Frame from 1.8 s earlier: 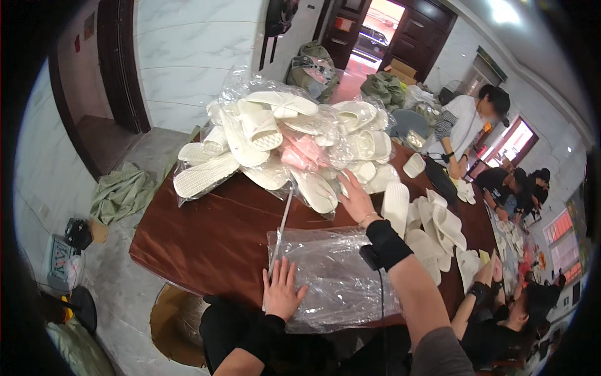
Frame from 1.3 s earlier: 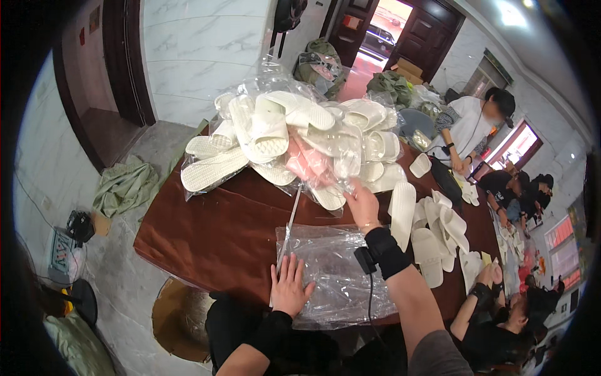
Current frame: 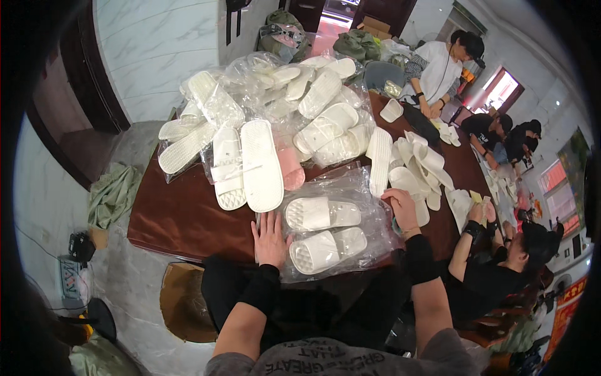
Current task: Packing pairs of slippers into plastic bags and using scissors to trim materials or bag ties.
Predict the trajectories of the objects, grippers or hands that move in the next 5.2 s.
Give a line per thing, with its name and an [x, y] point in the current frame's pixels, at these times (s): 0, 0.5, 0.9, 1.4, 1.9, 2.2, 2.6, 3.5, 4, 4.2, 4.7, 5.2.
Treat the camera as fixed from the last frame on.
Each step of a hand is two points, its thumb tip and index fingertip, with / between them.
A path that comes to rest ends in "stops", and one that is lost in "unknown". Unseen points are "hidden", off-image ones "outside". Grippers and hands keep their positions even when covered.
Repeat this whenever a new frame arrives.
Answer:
pair of white slippers: [325, 232] [327, 232] [327, 232] [323, 232] [318, 231] [315, 232] [318, 230] [348, 221] [435, 162] [429, 165] [412, 164] [412, 164]
white slipper: [262, 165] [262, 165] [262, 165] [262, 165] [262, 165] [262, 165] [262, 165] [262, 165] [262, 165] [262, 165] [242, 169] [255, 186]
left hand: [293, 234]/[278, 213] [295, 233]/[281, 212] [293, 234]/[279, 213] [291, 234]/[277, 212] [294, 234]/[279, 213] [277, 224]/[274, 212] [286, 232]/[281, 216] [296, 231]/[286, 215] [303, 227]/[294, 212] [298, 228]/[288, 213] [290, 232]/[279, 217] [293, 231]/[283, 216]
right hand: [391, 197]/[386, 195] [391, 211]/[390, 218] [392, 205]/[380, 206] [360, 223]/[359, 220] [345, 209]/[354, 215] [344, 209]/[350, 213] [341, 209]/[346, 208] [389, 208]/[393, 207] [459, 178]/[464, 167] [427, 171]/[433, 160] [259, 181]/[263, 180] [264, 209]/[278, 200]

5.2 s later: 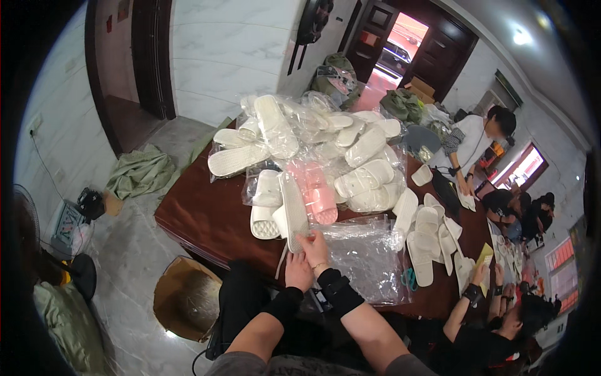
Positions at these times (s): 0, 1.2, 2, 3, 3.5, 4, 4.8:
white slipper: [294, 212] [386, 251] [359, 249] [331, 235] [338, 244] stops
white slipper: [267, 204] [356, 277] [328, 264] [369, 257] [376, 276] stops
teal-handled scissors: [409, 278] [409, 278] [409, 278] [409, 278] [401, 275] [404, 276] [408, 292]
left hand: [317, 260]/[311, 245] [318, 262]/[310, 248] [319, 266]/[312, 248] [312, 260]/[310, 247] [330, 263]/[329, 261] [343, 260]/[347, 258] [345, 256]/[344, 255]
right hand: [298, 234]/[310, 230] [358, 301]/[361, 293] [353, 254]/[347, 250] [386, 274]/[389, 261] [413, 275]/[414, 270] [410, 279]/[415, 271] [413, 294]/[417, 291]

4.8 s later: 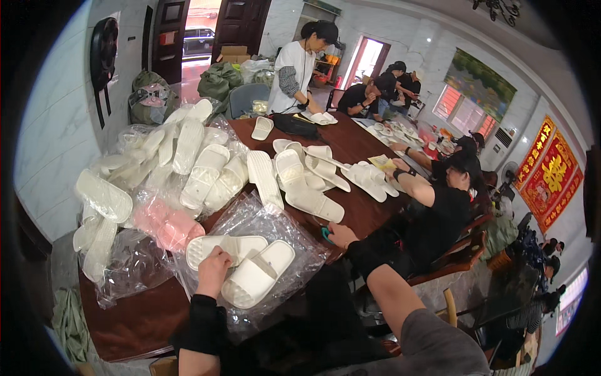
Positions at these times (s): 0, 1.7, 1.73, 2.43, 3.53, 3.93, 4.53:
teal-handled scissors: [326, 232] [260, 272] [260, 270] [259, 268] [259, 274] [252, 288] [250, 296]
left hand: [232, 262]/[230, 262] [237, 252]/[236, 249] [234, 253]/[233, 251] [173, 249]/[175, 249] [222, 295]/[220, 283] [232, 288]/[228, 281] [210, 281]/[206, 279]
right hand: [327, 235]/[330, 230] [259, 259]/[247, 266] [258, 260]/[246, 265] [266, 254]/[245, 263] [260, 266]/[245, 268] [251, 282]/[239, 285] [245, 288]/[237, 298]

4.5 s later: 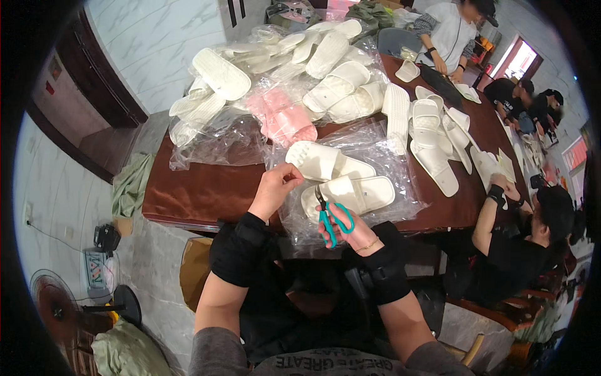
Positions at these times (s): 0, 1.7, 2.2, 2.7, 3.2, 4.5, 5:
white slipper: [329, 163] [329, 163] [329, 163] [329, 163] [315, 158] [452, 128] [452, 128]
white slipper: [348, 197] [348, 197] [355, 189] [376, 185] [348, 170] [462, 147] [462, 147]
clear plastic bag: [221, 141] [221, 141] [221, 141] [221, 141] [221, 141] [213, 143] [319, 166]
teal-handled scissors: [332, 216] [426, 198] stops
left hand: [299, 181]/[297, 178] [306, 191]/[297, 173] [312, 187]/[299, 168] [315, 188]/[299, 167] [317, 187]/[297, 167] [242, 143]/[243, 126] [370, 207]/[374, 195]
right hand: [333, 204]/[318, 210] [428, 176]/[429, 173] [353, 191]/[358, 188] [387, 204]/[389, 186] [352, 179]/[346, 175] [369, 222]/[353, 188] [370, 191]/[369, 180]

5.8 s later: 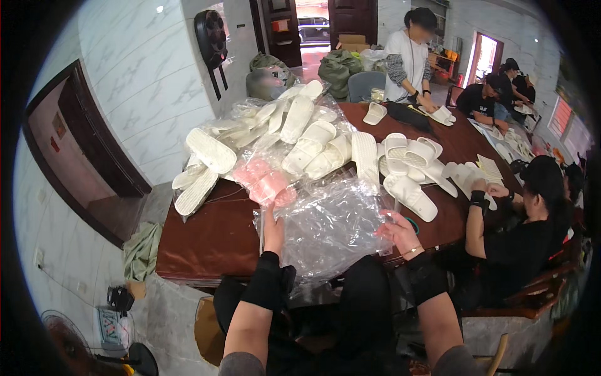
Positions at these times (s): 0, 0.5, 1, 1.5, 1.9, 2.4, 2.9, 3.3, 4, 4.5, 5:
clear plastic bag: [329, 224] [333, 223] [332, 227] [325, 229] [316, 235] [316, 235] [316, 235] [316, 235] hidden hidden hidden
pair of pink slippers: [264, 182] [264, 182] [264, 182] [264, 182] [264, 182] [262, 182] [263, 176] [300, 199] [313, 232] [310, 235] [359, 200]
clear plastic bag: [262, 178] [262, 178] [262, 178] [262, 178] [262, 178] [261, 180] [262, 173] [297, 196] [313, 227] [309, 232] [359, 199]
left hand: [283, 217]/[273, 202] [267, 209]/[270, 206] [273, 239]/[272, 228] [317, 276]/[309, 252] [310, 247]/[296, 226] [307, 243]/[292, 225] unknown
right hand: [387, 223]/[381, 212] [415, 205]/[412, 198] [418, 228]/[409, 217] [365, 247]/[361, 221] [337, 229]/[330, 205] [290, 192]/[287, 184] [261, 180]/[260, 173] [308, 192]/[312, 189] [339, 194]/[342, 189] [319, 223]/[315, 221] [367, 170]/[364, 171]

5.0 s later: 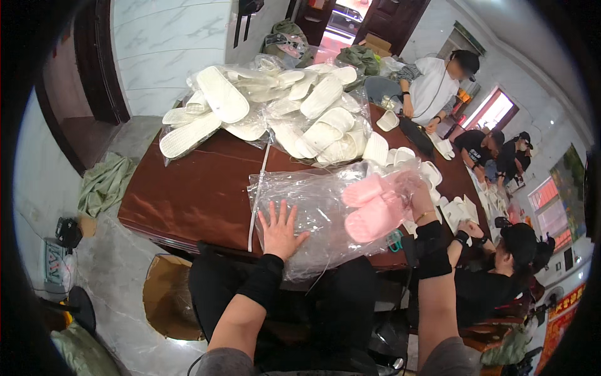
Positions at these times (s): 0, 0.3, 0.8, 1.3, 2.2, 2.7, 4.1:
pair of pink slippers: [377, 204] [376, 207] [306, 222] [307, 222] [365, 186] [322, 224] [328, 218]
clear plastic bag: [377, 202] [384, 200] [314, 222] [312, 223] [300, 233] [316, 220] [316, 220]
left hand: [309, 232]/[295, 205] [308, 232]/[294, 206] [281, 223]/[281, 211] [272, 221]/[272, 205] [272, 219]/[269, 204] [273, 220]/[271, 206] [336, 233]/[332, 226]
right hand: [400, 179]/[397, 179] [410, 171]/[407, 165] [340, 213]/[338, 212] [319, 222]/[315, 221] [376, 193]/[369, 187] [347, 212]/[343, 207] [395, 246]/[403, 232]

